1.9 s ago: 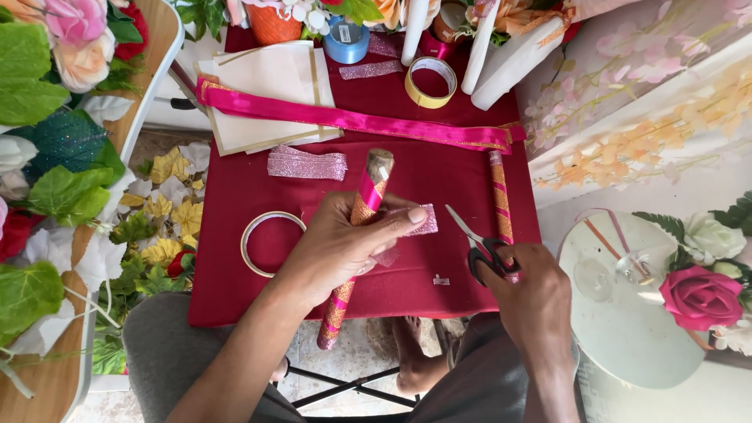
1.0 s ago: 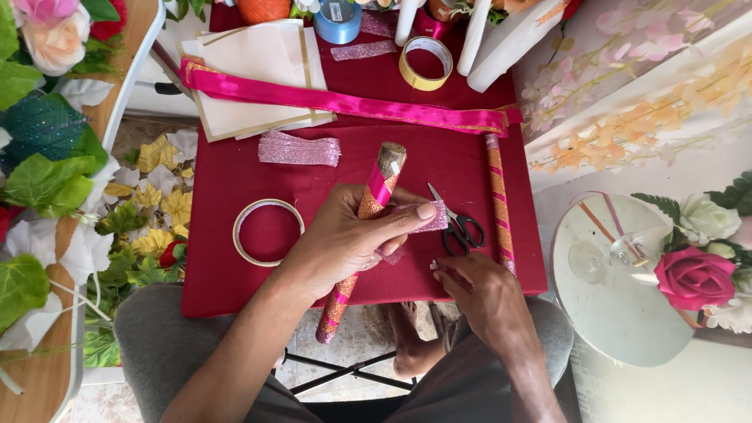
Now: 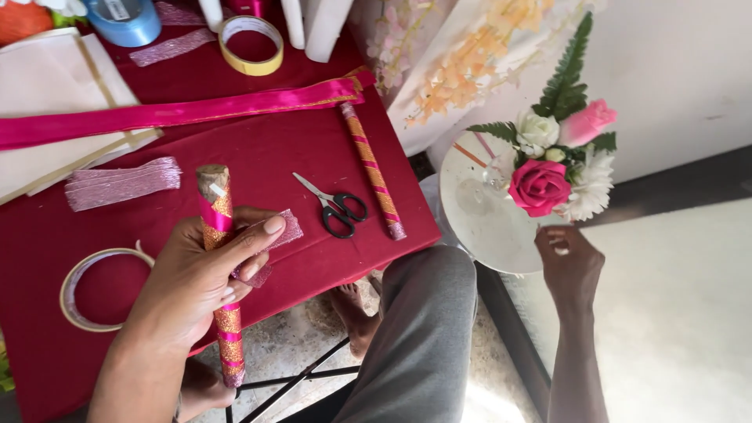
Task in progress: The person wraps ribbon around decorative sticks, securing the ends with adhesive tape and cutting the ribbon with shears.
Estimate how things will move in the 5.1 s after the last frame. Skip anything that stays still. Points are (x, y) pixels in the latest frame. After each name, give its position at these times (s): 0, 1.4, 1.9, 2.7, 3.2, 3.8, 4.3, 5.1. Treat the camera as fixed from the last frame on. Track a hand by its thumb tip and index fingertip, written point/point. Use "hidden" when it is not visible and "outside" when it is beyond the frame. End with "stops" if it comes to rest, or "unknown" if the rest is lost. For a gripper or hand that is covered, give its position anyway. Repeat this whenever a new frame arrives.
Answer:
pink and gold ribbon-wrapped stick: (223, 277) (165, 322) (171, 319) (184, 317) (149, 333) (163, 318) (164, 326) (176, 328)
short pink glitter ribbon strip: (280, 231) (201, 242) (203, 231) (245, 241) (270, 215) (263, 222) (277, 209) (262, 301)
left hand: (280, 229)/(295, 231) (194, 241)/(217, 235) (195, 229)/(219, 219) (198, 222)/(244, 214) (128, 230)/(226, 251) (233, 260)/(234, 268) (241, 283)/(250, 238) (261, 295)/(237, 313)
right hand: (541, 234)/(539, 233) outside (345, 377)/(342, 327) (279, 226)/(282, 221) (281, 208)/(282, 188) (291, 191)/(297, 176) (290, 191)/(295, 183) (255, 298)/(254, 287)

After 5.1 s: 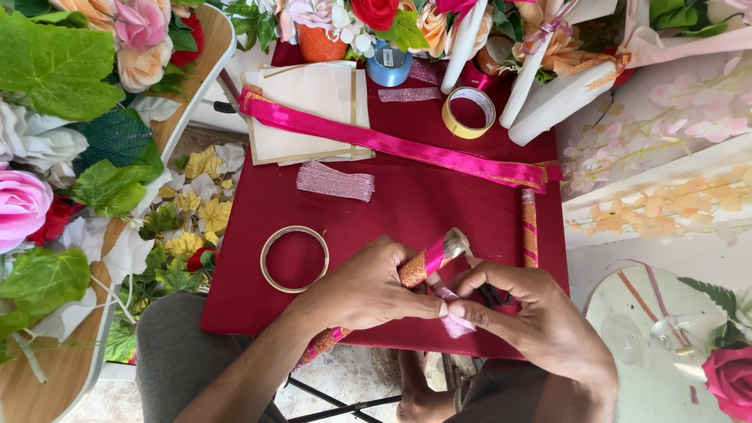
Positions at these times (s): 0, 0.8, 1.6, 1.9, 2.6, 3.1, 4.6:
pink and gold ribbon-wrapped stick: (378, 300) (377, 296) (383, 299) (385, 298) (384, 294) (381, 298) (390, 311)
short pink glitter ribbon strip: (454, 315) (475, 270) (465, 265) (465, 268) (464, 262) (471, 286) (503, 322)
left hand: (453, 309)/(429, 313) (441, 228)/(445, 260) (450, 243)/(449, 283) (457, 250)/(466, 282) (458, 262)/(438, 299) (466, 289)/(440, 319) (494, 330)/(458, 333)
right hand: (453, 310)/(447, 299) (479, 273)/(482, 260) (466, 259)/(469, 257) (467, 261)/(470, 258) (510, 280)/(507, 267) outside (661, 422)/(652, 419)

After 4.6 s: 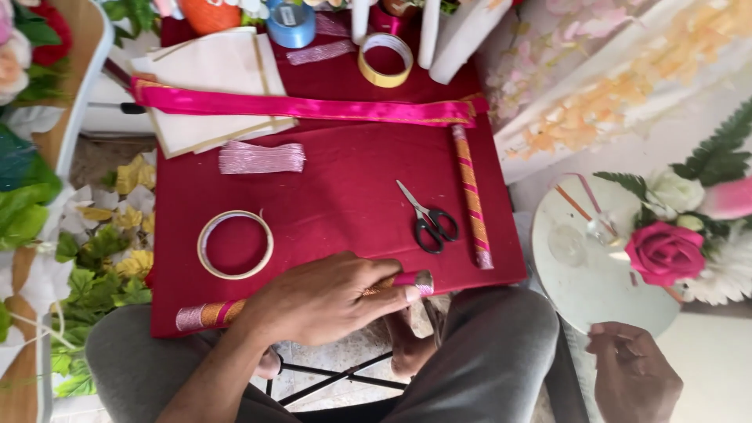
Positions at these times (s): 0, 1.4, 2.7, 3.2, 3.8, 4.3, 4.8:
pink and gold ribbon-wrapped stick: (305, 301) (287, 307) (309, 309) (311, 310) (311, 312) (316, 318) (325, 307)
short pink glitter ribbon strip: (424, 283) (408, 293) (386, 234) (379, 231) (374, 233) (373, 232) (372, 217)
left hand: (412, 294)/(385, 304) (394, 311)/(379, 305) (363, 225)/(363, 266) (352, 208)/(349, 268) (347, 212)/(343, 275) (352, 217)/(364, 284) (356, 220)/(360, 273)
right hand: (600, 335)/(592, 333) (409, 301)/(409, 281) (382, 234)/(381, 240) (378, 229)/(381, 241) (375, 230)/(379, 238) (371, 239)/(355, 224) (373, 230)/(364, 216)

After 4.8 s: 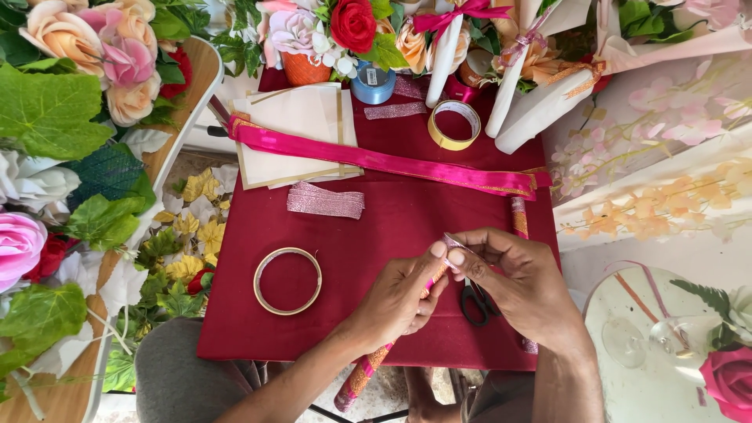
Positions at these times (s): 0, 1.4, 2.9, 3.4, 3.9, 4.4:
left hand: (441, 248)/(432, 297) (436, 246)/(430, 302) (432, 241)/(422, 296) (440, 247)/(436, 310) (433, 240)/(419, 296) (429, 234)/(416, 292)
right hand: (452, 260)/(443, 246) (456, 267)/(441, 242) (453, 258)/(449, 266) (456, 263)/(442, 250) (451, 258)/(443, 247) (454, 257)/(450, 260)

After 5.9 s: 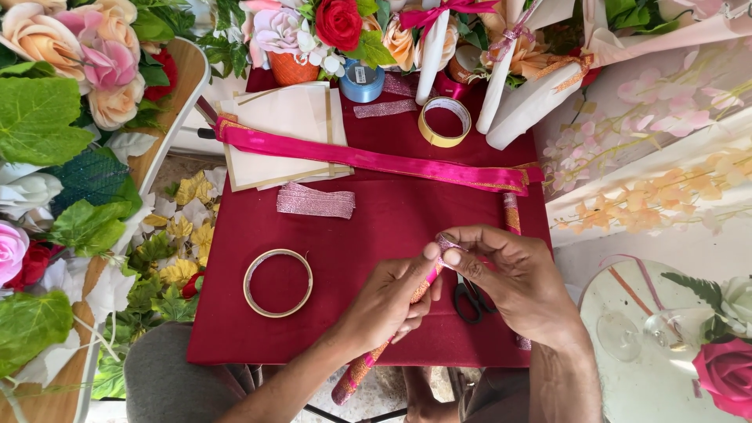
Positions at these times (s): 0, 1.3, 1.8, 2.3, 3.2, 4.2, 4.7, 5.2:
pink and gold ribbon-wrapped stick: (392, 320) (393, 324) (389, 332) (394, 326) (409, 329) (419, 337) stops
short pink glitter ribbon strip: (447, 247) (441, 248) (443, 256) (450, 250) (461, 253) (477, 263) stops
left hand: (430, 249)/(431, 302) (425, 243)/(417, 294) (427, 247)/(414, 304) (442, 262)/(441, 304) (448, 261)/(439, 304) (466, 273)/(452, 313) stops
right hand: (445, 257)/(433, 241) (444, 253)/(442, 263) (444, 266)/(431, 234) (450, 261)/(438, 253) outside (636, 406)/(629, 407) (495, 289)/(492, 287) (486, 283)/(481, 285)

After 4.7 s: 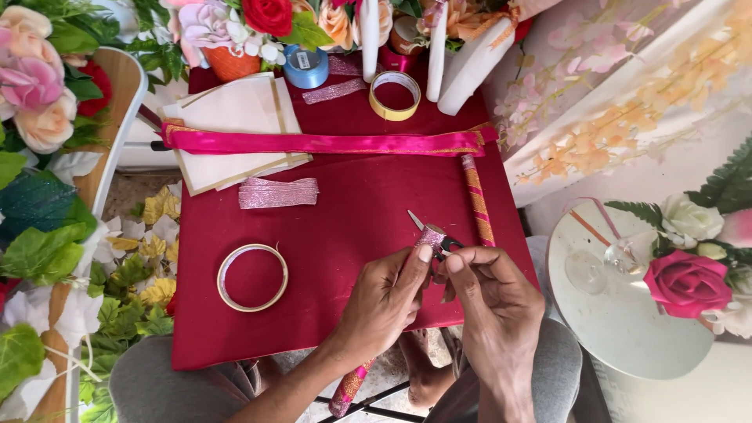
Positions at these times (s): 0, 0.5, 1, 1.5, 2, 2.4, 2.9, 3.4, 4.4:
pink and gold ribbon-wrapped stick: (385, 322) (383, 324) (382, 329) (384, 329) (382, 335) (377, 339) (374, 343) (377, 331) (470, 212)
short pink glitter ribbon strip: (430, 239) (431, 241) (429, 244) (430, 243) (437, 248) (435, 249) (437, 252) (403, 225) hidden
left hand: (427, 251)/(420, 292) (426, 255)/(419, 293) (426, 258)/(423, 295) (428, 258)/(423, 294) (425, 259)/(422, 306) (420, 252)/(417, 302) (424, 253)/(417, 305) (393, 232)/(404, 275) (435, 278)/(427, 260)
right hand: (453, 261)/(452, 260) (445, 256)/(441, 259) (441, 258)/(438, 260) (441, 255)/(439, 258) (441, 263)/(434, 247) (444, 262)/(434, 261) (445, 261)/(433, 261) (428, 303)/(415, 291) (483, 258)/(492, 259)

